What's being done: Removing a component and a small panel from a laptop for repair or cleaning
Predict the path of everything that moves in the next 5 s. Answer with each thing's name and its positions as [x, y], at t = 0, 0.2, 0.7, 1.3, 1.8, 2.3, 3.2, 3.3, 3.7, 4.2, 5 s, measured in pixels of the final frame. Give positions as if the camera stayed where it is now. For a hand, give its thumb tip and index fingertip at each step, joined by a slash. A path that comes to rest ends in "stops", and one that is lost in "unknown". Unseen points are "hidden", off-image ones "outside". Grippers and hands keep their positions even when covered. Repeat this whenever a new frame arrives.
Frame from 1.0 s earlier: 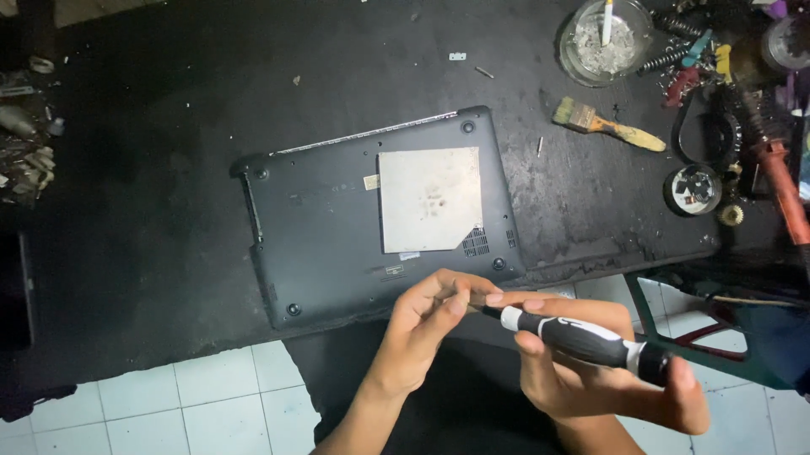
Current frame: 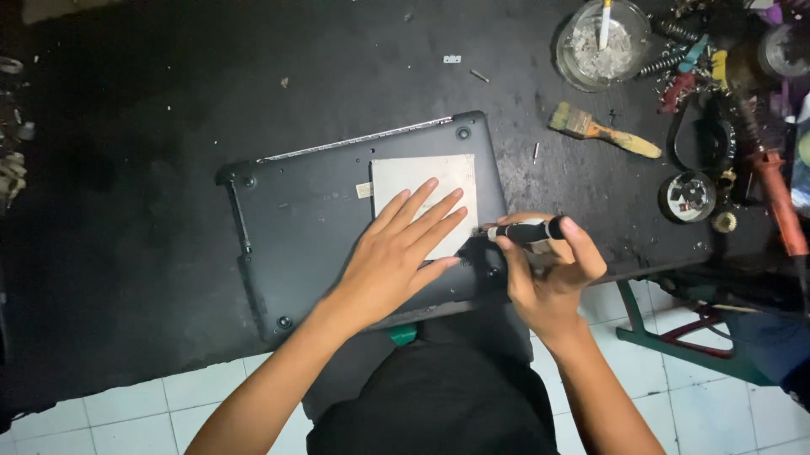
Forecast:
black and white screwdriver: [519, 231] [512, 234] [493, 238] [500, 238] stops
right hand: [505, 235]/[557, 230] [495, 238]/[544, 240] [488, 257]/[506, 240] [486, 247]/[524, 229] [484, 249]/[522, 229] [488, 249]/[520, 226] [488, 252]/[510, 237] [476, 247]/[496, 226] [489, 247]/[506, 233] [488, 262]/[516, 228] [484, 245]/[507, 242]

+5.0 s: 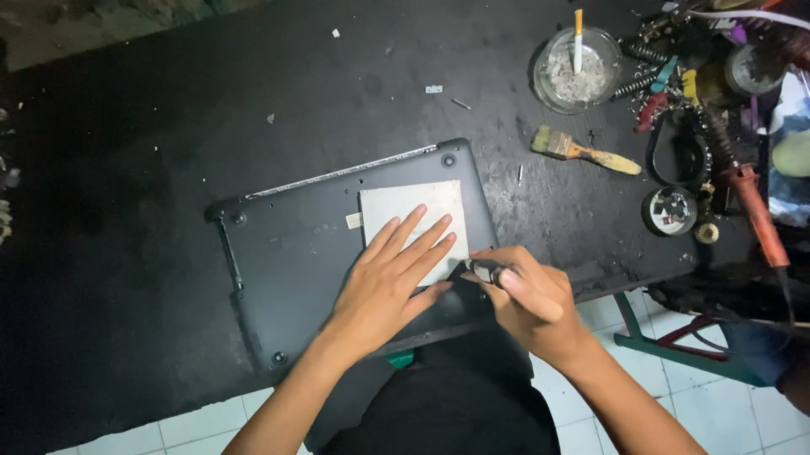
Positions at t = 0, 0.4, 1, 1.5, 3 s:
black and white screwdriver: [487, 270] [487, 268] [565, 292] [531, 221] [511, 232]
silver optical drive: [414, 234] [414, 234] [414, 234] [414, 234] [416, 283]
left hand: [448, 287]/[460, 240] [449, 287]/[461, 240] [457, 291]/[466, 246] [388, 282]/[393, 261] [401, 354]/[391, 205]
right hand: [474, 271]/[496, 270] [481, 274]/[498, 263] [564, 298]/[596, 250] [525, 237]/[542, 194] [457, 275]/[439, 235]

